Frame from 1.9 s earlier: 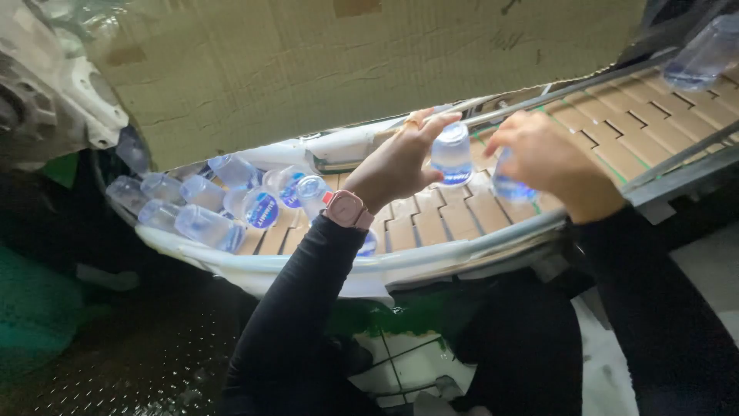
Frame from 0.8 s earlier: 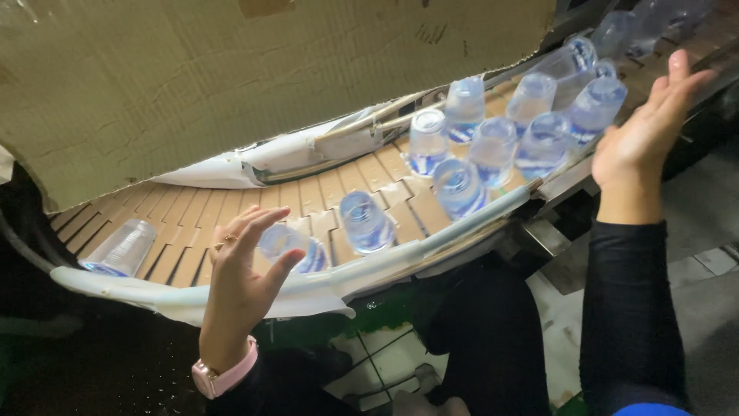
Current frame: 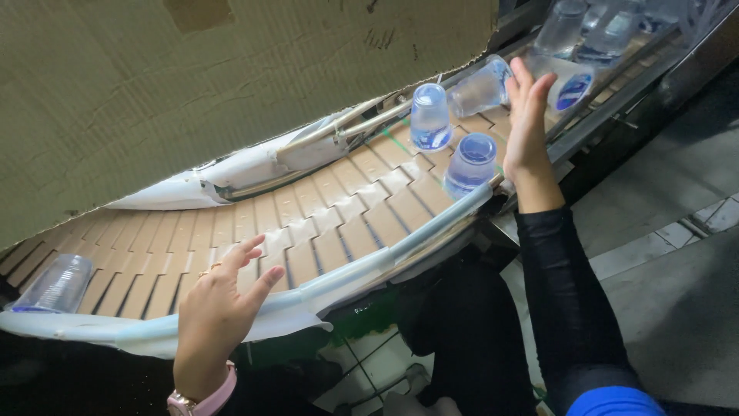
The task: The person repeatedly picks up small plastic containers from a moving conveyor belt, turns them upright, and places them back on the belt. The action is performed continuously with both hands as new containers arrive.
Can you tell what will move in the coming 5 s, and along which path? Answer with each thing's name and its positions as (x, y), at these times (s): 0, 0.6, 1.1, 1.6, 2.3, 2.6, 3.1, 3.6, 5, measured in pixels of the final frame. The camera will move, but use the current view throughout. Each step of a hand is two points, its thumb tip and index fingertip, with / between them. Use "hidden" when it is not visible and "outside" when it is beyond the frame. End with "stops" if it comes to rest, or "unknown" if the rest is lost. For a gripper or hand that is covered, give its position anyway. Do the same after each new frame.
clear plastic water cup: (55, 287) (55, 287) (177, 295) (396, 162) hidden hidden hidden hidden hidden
left hand: (278, 267)/(262, 237) (255, 291)/(236, 269) (230, 266)/(185, 274) (364, 208)/(344, 118) (247, 237)/(208, 224) (260, 246)/(233, 232) (283, 248)/(258, 225) (284, 251)/(259, 227) (232, 312)/(222, 282)
right hand: (554, 84)/(515, 56) (572, 92)/(502, 64) (551, 94)/(497, 81) (543, 92)/(489, 86) (602, 79)/(539, 76) (616, 81)/(602, 53) (581, 76)/(537, 53) (539, 77)/(478, 79) (409, 120)/(421, 97)

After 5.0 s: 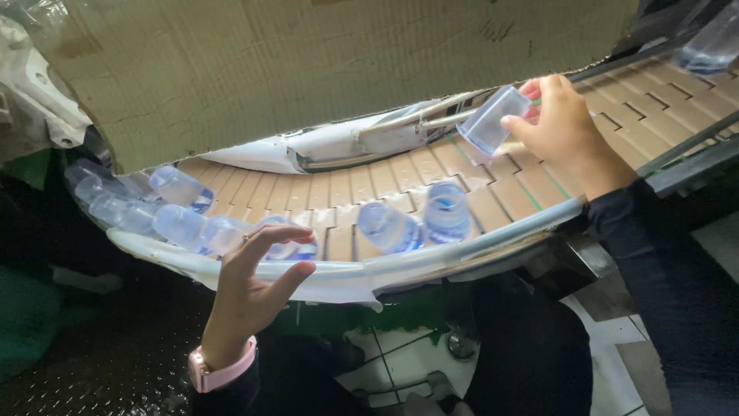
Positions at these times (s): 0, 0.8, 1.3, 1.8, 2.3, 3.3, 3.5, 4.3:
clear plastic water cup: (494, 120) outside hidden hidden hidden hidden hidden hidden
clear plastic water cup: hidden hidden hidden (340, 218) (311, 179) (459, 141) (459, 141) hidden
empty clear plastic cup: hidden hidden (506, 196) (506, 196) (548, 149) hidden hidden hidden
clear plastic water cup: hidden hidden hidden hidden hidden (175, 233) (292, 235) (560, 104)
left hand: (314, 266)/(309, 238) (319, 241)/(308, 222) (362, 252)/(364, 224) (363, 236)/(346, 203) (375, 222)/(351, 166) (313, 228)/(295, 158) (289, 245)/(303, 220) (381, 257)/(361, 193)
right hand: (507, 120)/(525, 97) outside outside (709, 92)/(620, 73) (533, 177)/(539, 139) (559, 133)/(560, 103) (544, 170)/(543, 123) (672, 89)/(589, 156)

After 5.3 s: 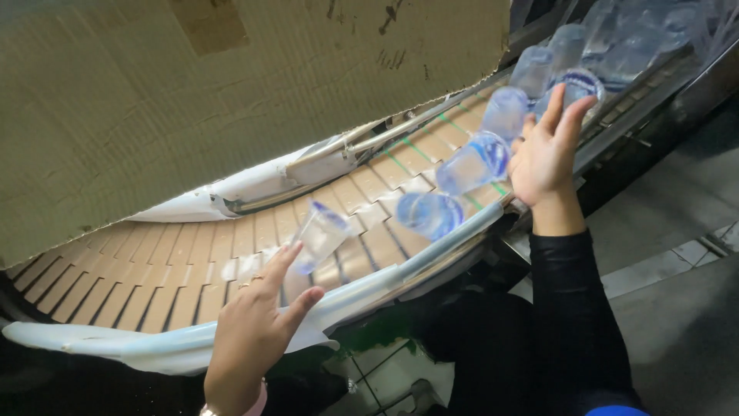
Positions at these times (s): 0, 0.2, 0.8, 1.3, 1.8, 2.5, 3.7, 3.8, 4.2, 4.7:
clear plastic water cup: (320, 235) (320, 235) (401, 166) (364, 169) (364, 169) hidden hidden hidden hidden hidden
clear plastic water cup: hidden hidden hidden hidden (288, 251) (448, 129) hidden hidden hidden hidden
clear plastic water cup: hidden hidden hidden hidden hidden hidden (218, 258) (218, 258) (272, 225) (382, 167)
clear plastic water cup: hidden hidden hidden hidden hidden hidden (476, 186) (476, 186) (458, 192) (513, 89)
left hand: (319, 289)/(299, 245) (324, 282)/(299, 240) (386, 179)/(412, 153) (360, 252)/(323, 180) (273, 255)/(286, 216) (273, 316)/(239, 271) (309, 289)/(292, 239) (314, 276)/(294, 228) (272, 238)/(291, 228) (267, 306)/(264, 252)
right hand: (599, 111)/(559, 79) (574, 108)/(557, 80) (459, 149)/(484, 107) (467, 145)/(453, 136) (463, 163)/(459, 137) (568, 121)/(502, 157) (578, 98)/(524, 81) (574, 102)/(535, 81) (446, 193)/(471, 176) (450, 170)/(454, 144)

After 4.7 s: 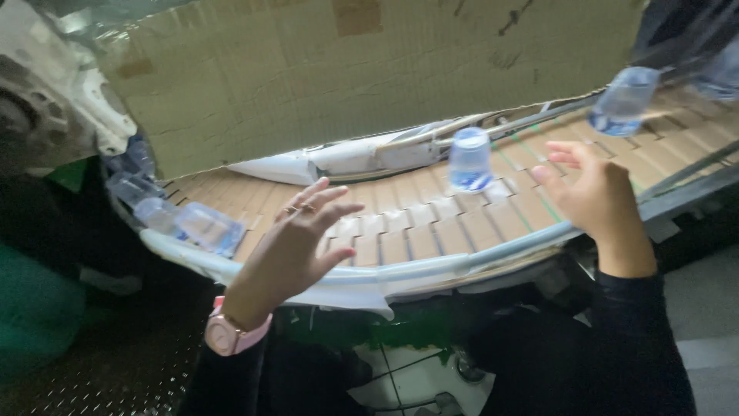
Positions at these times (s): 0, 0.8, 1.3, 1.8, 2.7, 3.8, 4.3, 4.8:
clear plastic water cup: (210, 229) (525, 188) (620, 107) hidden hidden hidden hidden hidden
clear plastic water cup: hidden (446, 174) (532, 170) (638, 106) hidden hidden hidden hidden
clear plastic water cup: hidden hidden hidden hidden (342, 191) (619, 99) hidden hidden
clear plastic water cup: hidden hidden hidden hidden (574, 175) (688, 99) hidden hidden
left hand: (352, 253)/(361, 207) (436, 204)/(450, 134) (389, 221)/(390, 165) (384, 232)/(386, 182) (370, 217)/(359, 163) (360, 221)/(346, 202) (257, 246)/(213, 218) (469, 188)/(476, 119)
right hand: (538, 172)/(547, 149) (522, 190)/(502, 170) (531, 156)/(522, 142) (645, 113)/(703, 76) (570, 137)/(565, 126) (556, 167)/(547, 145) (555, 165)/(560, 138) (518, 180)/(495, 159)

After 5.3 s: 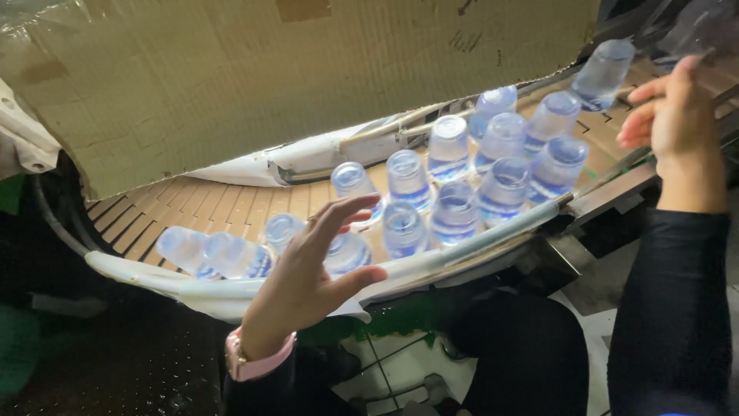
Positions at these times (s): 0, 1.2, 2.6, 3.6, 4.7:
left hand: (385, 276)/(378, 204) (350, 252)/(341, 223) (381, 199)/(404, 148) (468, 273)/(501, 216) (444, 216)/(410, 183)
right hand: (699, 59)/(631, 103) (643, 87)/(621, 73) (445, 220)/(437, 176) (668, 84)/(637, 94) (601, 98)/(531, 112)

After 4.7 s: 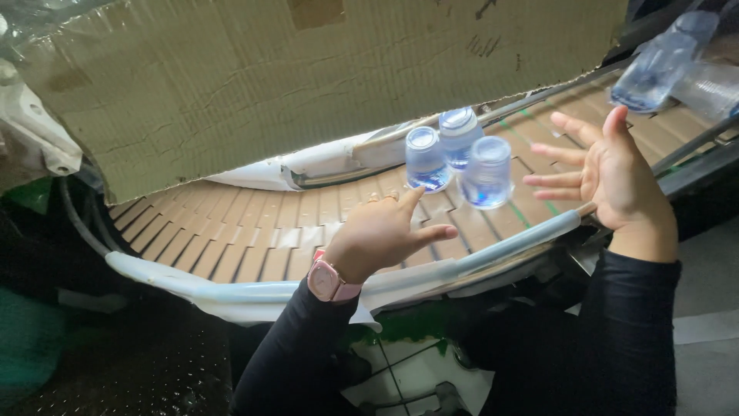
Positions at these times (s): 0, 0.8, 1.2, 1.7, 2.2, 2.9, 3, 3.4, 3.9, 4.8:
clear plastic water cup: (487, 172) (644, 100) (617, 81) hidden hidden hidden hidden hidden hidden hidden
clear plastic water cup: hidden hidden hidden hidden hidden (318, 244) (318, 244) (386, 226) (358, 174) (618, 92)
left hand: (456, 227)/(421, 190) (473, 243)/(466, 177) (370, 266)/(370, 207) (503, 189)/(493, 107) (435, 302)/(441, 232) (394, 257)/(382, 247) (398, 254)/(384, 232) (371, 247)/(365, 211) (352, 192)/(383, 186) (317, 212)/(343, 177)
right hand: (627, 106)/(549, 118) (665, 123)/(668, 128) (568, 147)/(567, 114) (597, 172)/(582, 158) (619, 134)/(576, 156) (695, 116)/(662, 91) (653, 113)/(632, 98) (642, 111)/(569, 108) (544, 156)/(535, 130) (519, 242)/(501, 183)

